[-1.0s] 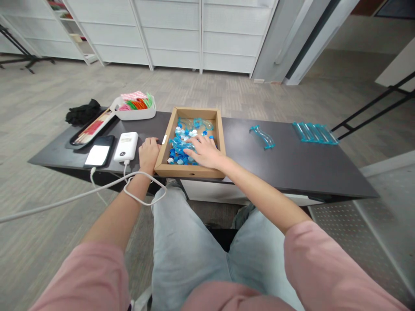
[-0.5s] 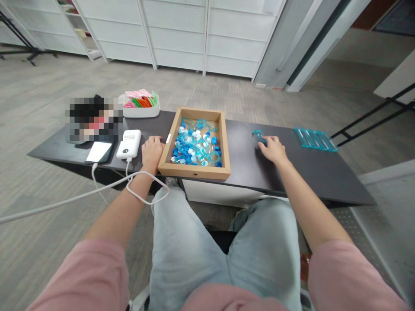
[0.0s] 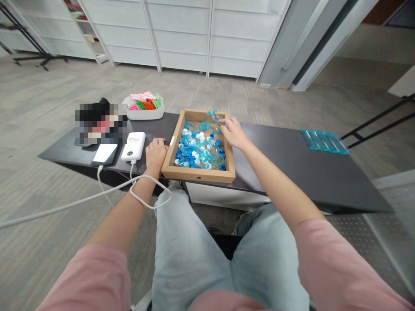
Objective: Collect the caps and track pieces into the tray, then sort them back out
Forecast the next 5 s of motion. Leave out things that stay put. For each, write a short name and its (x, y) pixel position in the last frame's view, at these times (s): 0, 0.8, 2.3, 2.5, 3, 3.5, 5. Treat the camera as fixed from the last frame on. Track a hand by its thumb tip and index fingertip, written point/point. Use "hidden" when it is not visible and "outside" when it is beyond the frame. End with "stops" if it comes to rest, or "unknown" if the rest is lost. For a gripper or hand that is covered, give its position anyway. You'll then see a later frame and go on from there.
straight clear blue track piece: (320, 141) (320, 141) (320, 141) (270, 143) (266, 140) (219, 124) hidden
right hand: (221, 127)/(217, 122) (302, 147)/(310, 140) (238, 137)/(238, 133) (269, 150)/(273, 142) (275, 146)/(271, 146) (217, 126)/(221, 123) (210, 126)/(208, 120)

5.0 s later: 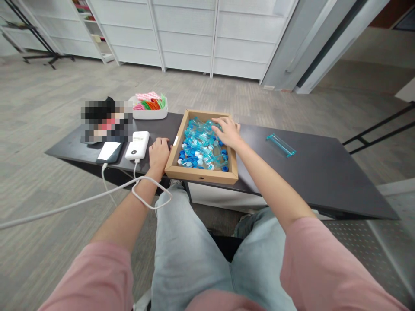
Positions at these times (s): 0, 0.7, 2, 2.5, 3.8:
straight clear blue track piece: (281, 145) (268, 139) hidden hidden hidden
right hand: (214, 127)/(211, 120) (271, 148)/(265, 143) (289, 157)/(300, 149) (290, 157)/(297, 153) (267, 155)/(267, 155)

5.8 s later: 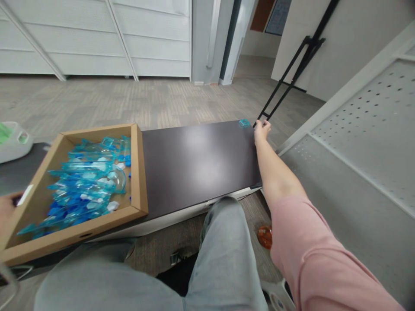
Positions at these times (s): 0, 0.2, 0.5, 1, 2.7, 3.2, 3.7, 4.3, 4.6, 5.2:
straight clear blue track piece: hidden hidden hidden hidden hidden hidden hidden hidden (76, 122) (214, 124)
right hand: (253, 121)/(259, 119) (241, 117)/(244, 116) (140, 131)/(143, 127) (95, 187)/(98, 182) (235, 130)/(235, 130) (246, 123)/(243, 123) unknown

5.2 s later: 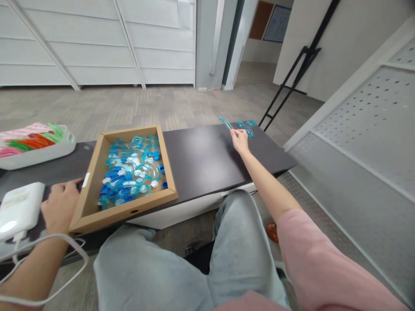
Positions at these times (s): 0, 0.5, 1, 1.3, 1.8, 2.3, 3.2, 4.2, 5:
curved clear blue track piece: hidden hidden hidden hidden hidden hidden hidden (139, 185) (235, 155)
left hand: (83, 187)/(83, 170) (86, 193)/(77, 170) (83, 186)/(81, 180) stops
right hand: (229, 129)/(227, 132) (224, 139)/(223, 135) (229, 128)/(233, 126) (183, 141)/(181, 136) (146, 172)/(143, 164) (149, 176)/(140, 165) (147, 149)/(141, 141) (147, 197)/(142, 177) (232, 164)/(229, 148)

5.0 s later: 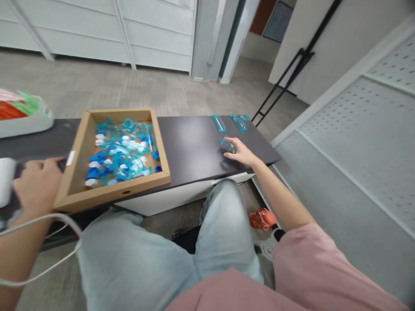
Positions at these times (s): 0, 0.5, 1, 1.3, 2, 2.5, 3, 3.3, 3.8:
curved clear blue track piece: (228, 146) (268, 151) (270, 152) stops
curved clear blue track piece: hidden hidden hidden hidden (128, 162) (133, 155) (148, 134) (168, 136) (164, 139)
right hand: (224, 155)/(223, 140) (267, 155)/(263, 147) (268, 148)/(266, 142) (219, 147)/(216, 142) (130, 172)/(127, 156) (133, 164)/(131, 141) (142, 157)/(149, 121) (157, 154)/(167, 124) (156, 156)/(162, 129)

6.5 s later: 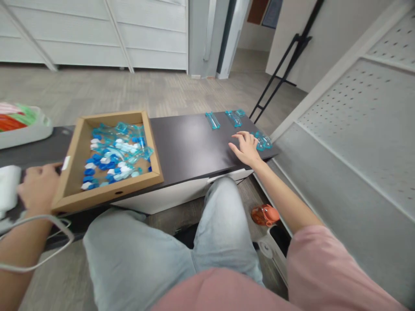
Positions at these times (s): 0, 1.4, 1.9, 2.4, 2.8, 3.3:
curved clear blue track piece: hidden (225, 142) (250, 141) stops
right hand: (230, 144)/(231, 137) (224, 149)/(223, 143) (250, 150)/(249, 144) (233, 147)/(233, 140) (145, 162)/(142, 158) (124, 158)/(114, 163)

